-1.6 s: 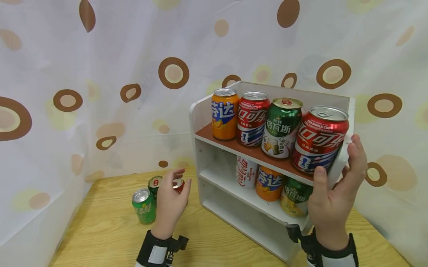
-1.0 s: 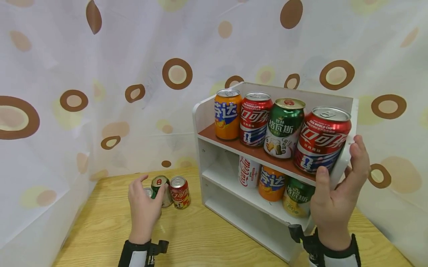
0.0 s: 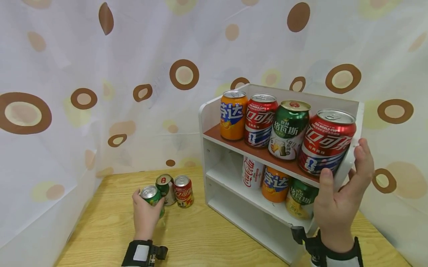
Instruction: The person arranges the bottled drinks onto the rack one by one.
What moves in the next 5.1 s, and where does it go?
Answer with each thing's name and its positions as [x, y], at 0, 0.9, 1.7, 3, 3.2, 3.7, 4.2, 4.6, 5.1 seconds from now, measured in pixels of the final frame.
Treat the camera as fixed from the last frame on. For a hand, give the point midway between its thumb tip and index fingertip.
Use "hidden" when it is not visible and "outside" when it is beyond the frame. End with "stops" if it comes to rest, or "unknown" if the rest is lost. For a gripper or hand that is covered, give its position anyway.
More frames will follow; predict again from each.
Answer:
bright green Sprite can: [153, 200] [152, 200] [152, 200] [161, 179] [170, 175] [194, 174] [214, 168] [222, 166] [223, 165]
left hand: [158, 192] [160, 197] [160, 197] [171, 173] [180, 169] [202, 168] [222, 163] [230, 162] [232, 162]

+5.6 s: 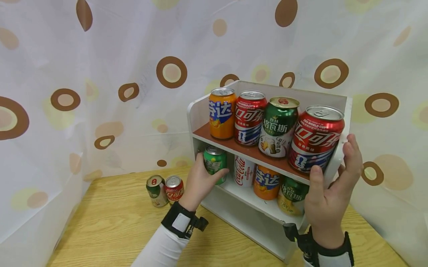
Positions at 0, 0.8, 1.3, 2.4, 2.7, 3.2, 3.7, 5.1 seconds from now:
left hand: [224, 160] [226, 154] [225, 155] [224, 161] [225, 161] [220, 164] [196, 173] [185, 181]

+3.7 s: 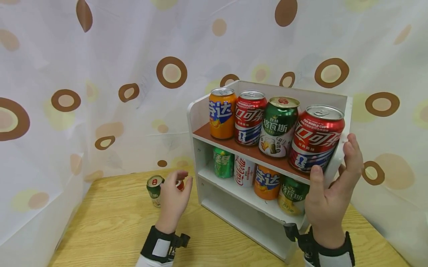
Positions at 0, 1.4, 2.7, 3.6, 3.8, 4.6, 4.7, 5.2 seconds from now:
red Coca-Cola can: [179, 188] [177, 188] [179, 193] [182, 195] [182, 195] [182, 197] [186, 197] [199, 200]
left hand: [196, 173] [185, 181] [187, 187] [190, 189] [190, 188] [191, 190] [194, 191] [208, 192]

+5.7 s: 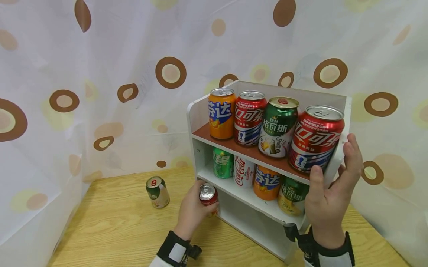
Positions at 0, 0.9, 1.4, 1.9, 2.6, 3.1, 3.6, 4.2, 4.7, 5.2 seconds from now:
red Coca-Cola can: [209, 200] [214, 200] [216, 199] stops
left hand: [217, 190] [222, 191] [223, 189] [224, 190] [225, 186] [223, 187] [222, 188] [223, 188] [221, 190] [221, 193]

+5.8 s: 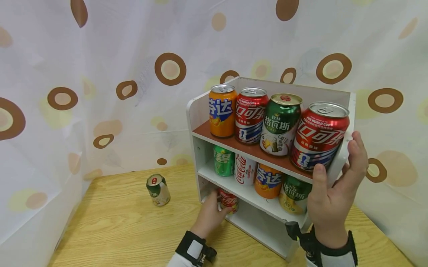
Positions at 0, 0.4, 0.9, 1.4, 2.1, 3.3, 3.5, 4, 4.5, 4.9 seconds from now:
red Coca-Cola can: [228, 200] [237, 205] [249, 212] [263, 218] [277, 228] [278, 232] stops
left hand: [232, 195] [240, 198] [251, 203] [264, 210] [278, 218] [250, 216] [239, 211] [202, 191] [167, 176] [165, 178]

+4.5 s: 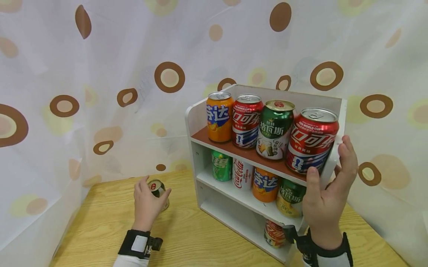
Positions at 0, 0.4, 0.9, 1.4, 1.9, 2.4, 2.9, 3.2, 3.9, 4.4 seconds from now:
dark green and cream kvass can: [158, 194] [158, 193] [157, 195] [157, 196] [165, 204] [183, 208] [203, 206] [214, 205] [227, 206] [230, 208]
left hand: [166, 181] [164, 183] [164, 190] [164, 192] [173, 197] [192, 203] [211, 202] [222, 201] [235, 198] [238, 199]

